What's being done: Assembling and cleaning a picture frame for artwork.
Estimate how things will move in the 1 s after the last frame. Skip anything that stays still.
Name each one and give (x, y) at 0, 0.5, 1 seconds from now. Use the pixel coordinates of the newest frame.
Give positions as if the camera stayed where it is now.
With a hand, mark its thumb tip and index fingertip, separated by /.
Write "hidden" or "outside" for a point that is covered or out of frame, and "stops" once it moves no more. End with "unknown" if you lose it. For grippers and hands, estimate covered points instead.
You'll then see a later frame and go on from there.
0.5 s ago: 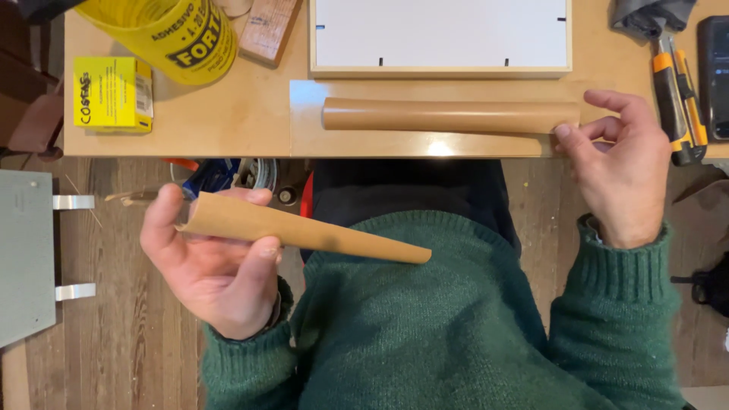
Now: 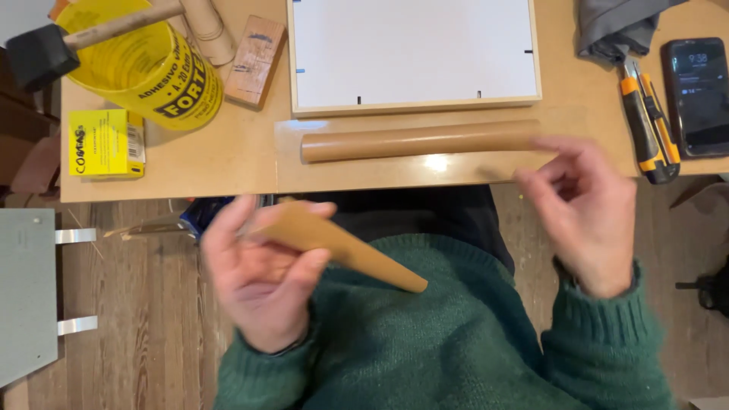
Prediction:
rolled brown backing paper: (339, 244) (459, 227) (511, 224)
left hand: (319, 256)/(240, 201) (467, 251)/(451, 200) (503, 243)/(539, 194)
right hand: (523, 177)/(541, 147) (481, 234)/(524, 176) (515, 217)/(565, 178)

